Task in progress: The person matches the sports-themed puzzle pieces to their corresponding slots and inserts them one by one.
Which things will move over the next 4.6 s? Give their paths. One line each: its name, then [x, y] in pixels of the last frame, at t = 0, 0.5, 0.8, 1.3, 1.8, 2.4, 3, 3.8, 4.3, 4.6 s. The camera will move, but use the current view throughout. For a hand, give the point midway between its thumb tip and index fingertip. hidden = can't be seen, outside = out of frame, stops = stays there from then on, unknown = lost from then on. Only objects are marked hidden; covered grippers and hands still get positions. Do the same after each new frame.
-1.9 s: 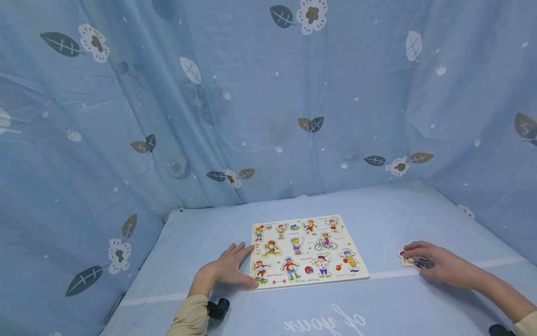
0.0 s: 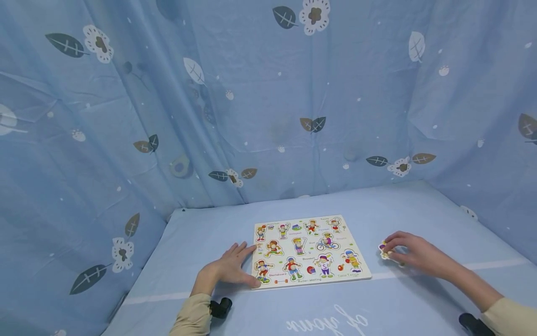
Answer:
puzzle piece of child in purple cap and white shirt: [391, 254] [372, 252] [356, 255] [341, 258] [331, 261] [325, 265] stops
right hand: [384, 258] [364, 255] [350, 255] [334, 259] [324, 261] [316, 264] [316, 267] [318, 265] stops

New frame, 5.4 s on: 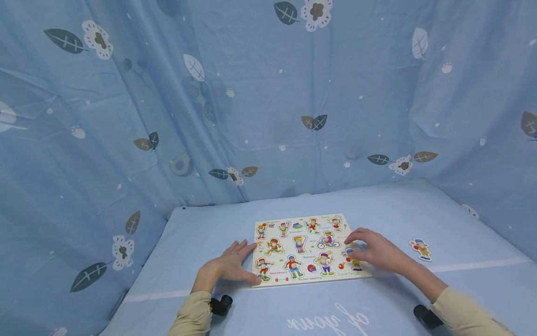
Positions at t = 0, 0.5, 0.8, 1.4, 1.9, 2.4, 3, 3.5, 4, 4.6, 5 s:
puzzle piece of child in yellow with blue cap: [421, 249] [421, 249] [421, 249] [421, 249] [421, 249] [422, 249] [421, 249] [417, 249] [400, 249] [379, 249] [367, 253]
right hand: [344, 252] [363, 251] [373, 250] [395, 250] [412, 252] [418, 253] [419, 252] [414, 253] [397, 254] [375, 255] [364, 259]

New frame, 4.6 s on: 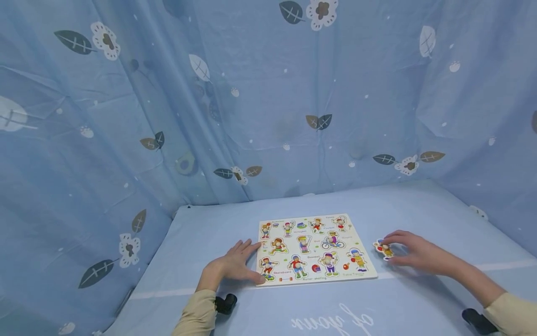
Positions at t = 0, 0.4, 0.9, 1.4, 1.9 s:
puzzle piece of child in yellow with blue cap: [384, 250] [372, 253] [362, 259] stops
right hand: [380, 256] [369, 259] [360, 264] [354, 266] [354, 266]

